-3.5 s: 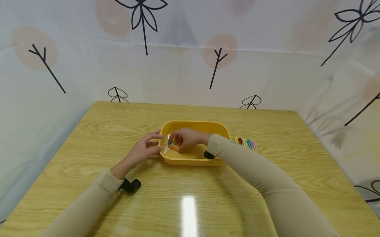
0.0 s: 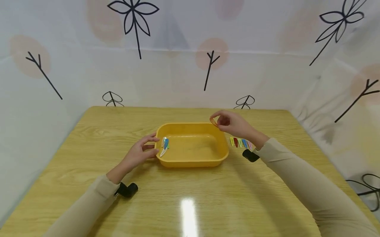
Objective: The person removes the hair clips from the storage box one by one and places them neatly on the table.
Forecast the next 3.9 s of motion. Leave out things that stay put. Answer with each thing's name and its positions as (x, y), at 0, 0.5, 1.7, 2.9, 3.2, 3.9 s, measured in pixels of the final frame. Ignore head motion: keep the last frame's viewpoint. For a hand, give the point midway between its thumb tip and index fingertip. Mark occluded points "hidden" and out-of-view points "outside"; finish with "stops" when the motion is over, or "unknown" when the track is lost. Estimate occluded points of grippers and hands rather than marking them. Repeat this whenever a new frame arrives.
orange hair clip: (214, 122) (228, 124) (255, 136) (253, 144) stops
right hand: (219, 123) (233, 124) (261, 136) (260, 144) (262, 139) (252, 125)

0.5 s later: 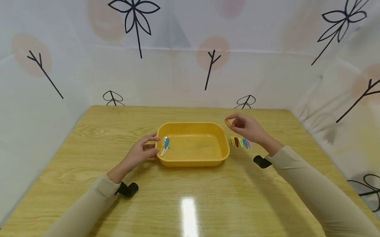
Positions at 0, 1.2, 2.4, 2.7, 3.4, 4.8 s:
orange hair clip: (229, 124) (256, 136) (254, 144) stops
right hand: (234, 124) (262, 136) (261, 144) (263, 139) (253, 125) (205, 122)

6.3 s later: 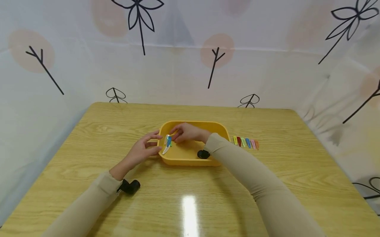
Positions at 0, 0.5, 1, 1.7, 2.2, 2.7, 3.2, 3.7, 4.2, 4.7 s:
blue hair clip: (169, 140) (168, 141) (170, 139) (171, 134) (177, 126) (191, 122) (203, 124) (220, 124) (236, 126) (247, 129)
right hand: (177, 138) (174, 143) (175, 141) (176, 134) (181, 127) (195, 121) (207, 123) (226, 124) (241, 125) (253, 127)

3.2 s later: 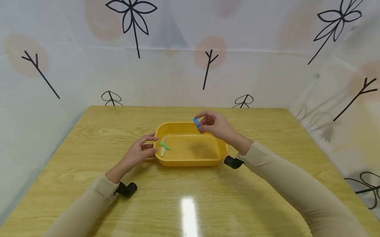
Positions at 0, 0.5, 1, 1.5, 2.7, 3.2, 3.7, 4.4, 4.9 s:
blue hair clip: (197, 124) (214, 124) (230, 126) (240, 128) (257, 143) stops
right hand: (202, 123) (221, 124) (235, 125) (247, 127) (264, 142) (263, 143) (263, 140) (256, 122) (240, 118)

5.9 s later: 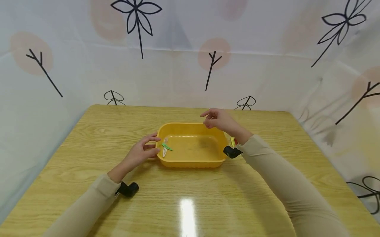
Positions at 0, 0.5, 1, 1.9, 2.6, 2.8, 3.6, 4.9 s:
green hair clip: (166, 147) (166, 147) (166, 147) (166, 147) (165, 144) (166, 144) (170, 139) (195, 134)
right hand: (207, 120) (195, 125) (186, 133) (171, 146) (172, 145) (172, 144) (174, 139) (200, 134)

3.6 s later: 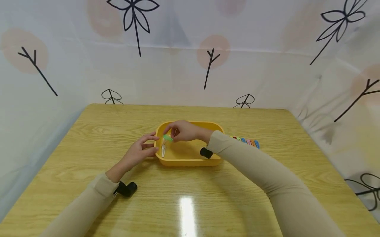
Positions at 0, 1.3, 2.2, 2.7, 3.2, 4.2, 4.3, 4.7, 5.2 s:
green hair clip: (168, 138) (194, 132) (220, 131) (234, 132) (248, 135) (263, 145) stops
right hand: (173, 138) (199, 133) (226, 131) (240, 133) (255, 135) (270, 144) (269, 145) (269, 145) (271, 141)

